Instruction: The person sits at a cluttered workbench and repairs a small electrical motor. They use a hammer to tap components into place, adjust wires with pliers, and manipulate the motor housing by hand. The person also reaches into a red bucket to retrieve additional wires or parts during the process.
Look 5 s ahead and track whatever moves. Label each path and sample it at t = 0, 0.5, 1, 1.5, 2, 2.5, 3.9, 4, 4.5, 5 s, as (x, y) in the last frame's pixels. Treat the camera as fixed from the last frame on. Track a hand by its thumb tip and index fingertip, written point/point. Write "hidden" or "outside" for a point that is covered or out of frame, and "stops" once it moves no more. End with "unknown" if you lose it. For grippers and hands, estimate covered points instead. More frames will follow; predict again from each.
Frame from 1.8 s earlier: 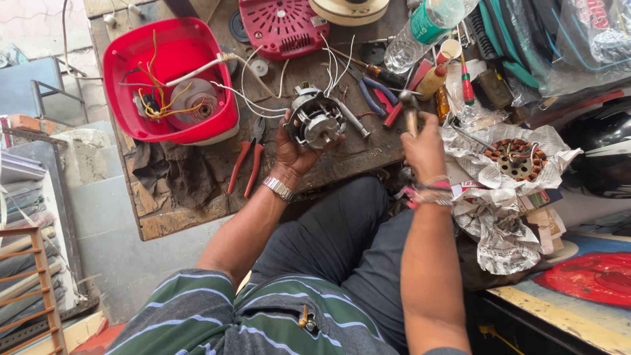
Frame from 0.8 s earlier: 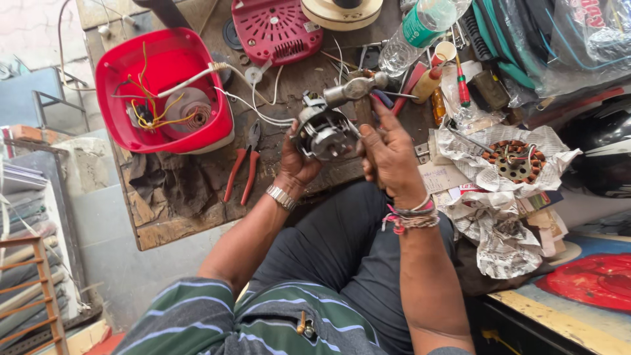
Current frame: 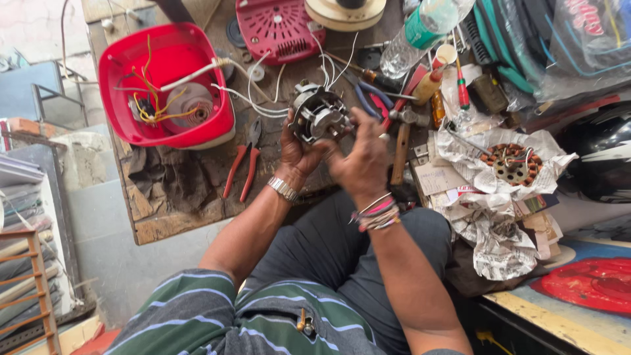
small electric motor with white wires: (320, 117) (321, 118) (320, 118) (326, 131) (324, 131) (332, 132) (331, 132) (330, 132) (330, 126) (329, 126)
left hand: (287, 113)/(317, 101) (290, 114)/(320, 103) (288, 116)/(318, 102) (304, 128)/(327, 117) (299, 123)/(331, 114) (306, 122)/(336, 116) (305, 125)/(329, 118) (304, 125)/(329, 119) (305, 121)/(331, 112) (306, 121)/(329, 112)
right hand: (317, 144)/(356, 111) (307, 140)/(354, 104) (314, 143)/(352, 106) (346, 127)/(352, 123) (343, 129)/(348, 122) (348, 137)/(355, 91) (344, 125)/(349, 112) (345, 125)/(349, 113) (352, 117)/(361, 105) (345, 118)/(356, 122)

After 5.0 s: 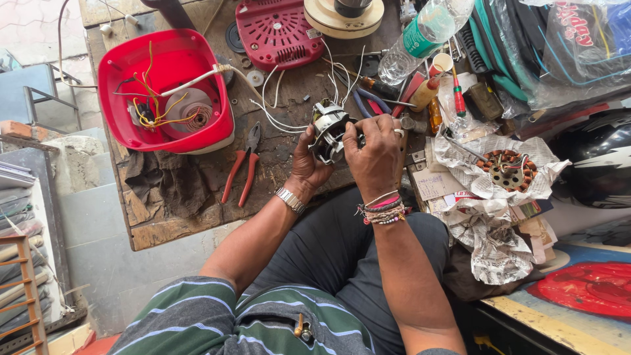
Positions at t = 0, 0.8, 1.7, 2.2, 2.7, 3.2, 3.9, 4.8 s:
small electric motor with white wires: (331, 132) (331, 134) (335, 132) (335, 133) (334, 135) (323, 116) (301, 88) (306, 75)
short metal socket sleeve: hidden hidden hidden hidden hidden (406, 116) (333, 129) (297, 155)
left hand: (308, 127)/(331, 119) (309, 128)/(332, 121) (312, 133)/(329, 124) (307, 127)/(329, 119) (313, 128)/(332, 122) (284, 108)/(303, 99) (264, 88)/(296, 74) (274, 72)/(303, 64)
right hand: (347, 124)/(358, 129) (346, 121)/(357, 129) (351, 121)/(360, 130) (349, 127)/(359, 131) (350, 126)/(361, 133) (407, 109)/(413, 108) (347, 153)/(349, 116) (304, 172)/(297, 165)

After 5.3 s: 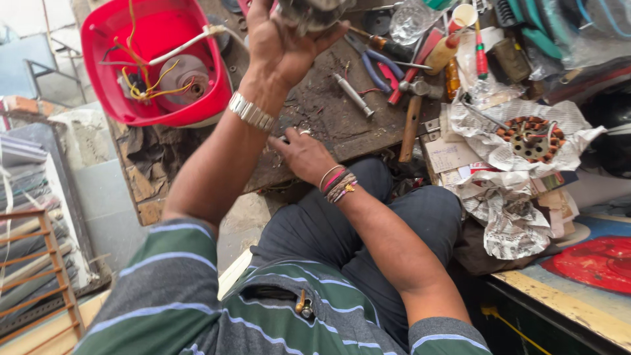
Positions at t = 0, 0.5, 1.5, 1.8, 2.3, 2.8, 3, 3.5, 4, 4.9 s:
small electric motor with white wires: (312, 10) (305, 32) (312, 85) (310, 83) (307, 85) (305, 81) (303, 81) (302, 83) stops
wooden-handled hammer: (413, 111) (413, 111) (413, 111) (413, 111) (433, 89) (439, 115) (446, 135) stops
blue-handled needle-nose pliers: (375, 62) (375, 62) (374, 62) (363, 73) (358, 79) (358, 79) (358, 79) (357, 81) (373, 76) (383, 81)
long silver metal tube: (353, 95) (347, 97) (300, 143) (300, 143) (300, 143) (300, 143) (300, 143) (300, 143) (300, 143) (314, 132)
left hand: outside (267, 27)/(303, 19) (281, 83)/(307, 72) (277, 81)/(306, 72) (273, 82)/(301, 71) (273, 79)/(301, 69) (273, 81)/(297, 69) (272, 84)/(294, 71) (272, 81)/(299, 71) (267, 85)/(295, 72)
right hand: (287, 158)/(270, 139) (359, 121)/(367, 108) (375, 88)/(375, 90) (363, 120)/(376, 102) (405, 123)/(425, 101) (440, 123)/(440, 112) (379, 118)/(381, 100) (362, 112)/(367, 99) (352, 111)/(360, 99) (324, 146)/(328, 133)

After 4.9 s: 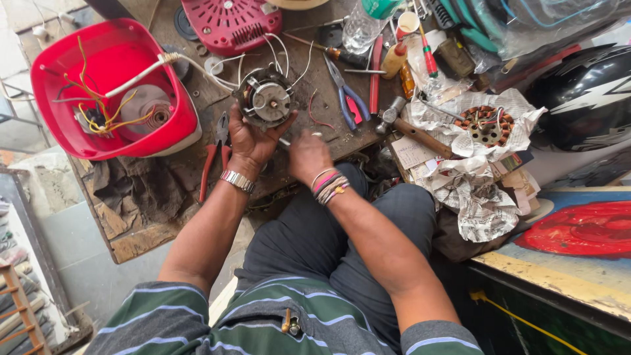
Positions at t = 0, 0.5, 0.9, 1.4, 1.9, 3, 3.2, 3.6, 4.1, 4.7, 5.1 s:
small electric motor with white wires: (265, 99) (266, 100) (269, 98) (274, 103) (279, 106) (276, 106) (277, 107) (278, 108) stops
long silver metal tube: (286, 143) (314, 117) (356, 87) stops
left hand: (232, 102)/(259, 87) (235, 101)/(259, 88) (236, 97)/(265, 87) (241, 97)/(272, 89) (246, 98)/(277, 90) (248, 100)/(272, 96) (245, 102)/(273, 93) (247, 100)/(278, 93) (250, 100)/(280, 93) stops
right hand: (298, 156)/(300, 143) (335, 110)/(336, 108) (365, 109)/(360, 105) (301, 91)/(295, 80) (299, 91)/(293, 83) (280, 133)/(274, 83) (290, 117)/(299, 70) (295, 97)/(289, 86) (290, 91)/(297, 90) (295, 91)/(300, 91) (299, 92)/(302, 94)

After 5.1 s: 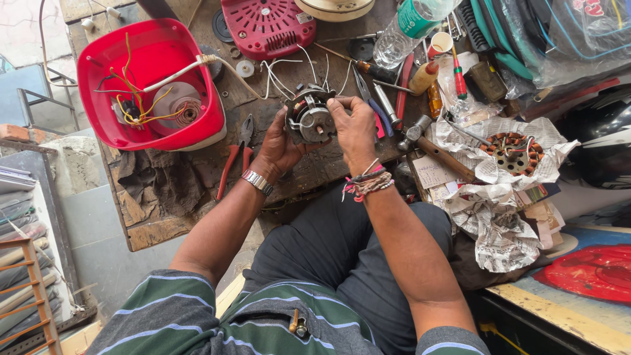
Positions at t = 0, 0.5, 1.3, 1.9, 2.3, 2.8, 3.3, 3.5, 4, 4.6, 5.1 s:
left hand: (284, 106)/(310, 102) (281, 108)/(307, 103) (282, 109)/(308, 102) (282, 109)/(306, 102) (280, 109)/(305, 102) (283, 107)/(307, 101) (287, 108)/(303, 92) (276, 103)/(305, 96) (283, 115)/(300, 98) (288, 117)/(305, 100) (287, 119)/(302, 101)
right hand: (330, 101)/(333, 104) (335, 98)/(338, 103) (330, 98)/(338, 107) (331, 100)/(340, 106) (326, 100)/(336, 106) (327, 99)/(337, 105) (319, 129)/(355, 91) (296, 144)/(347, 93) (307, 155)/(345, 97) (329, 115)/(337, 118) (329, 110)/(338, 116)

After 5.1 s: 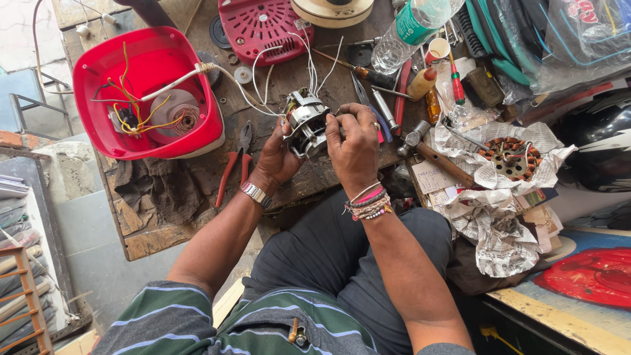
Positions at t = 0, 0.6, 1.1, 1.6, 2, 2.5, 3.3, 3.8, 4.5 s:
right hand: (327, 116)/(336, 122) (327, 116)/(335, 120) (325, 118)/(332, 122) (332, 130)/(339, 121) (297, 152)/(332, 106) (309, 148)/(321, 112) (321, 116)/(332, 117) (322, 117)/(334, 119) (330, 117)/(341, 116)

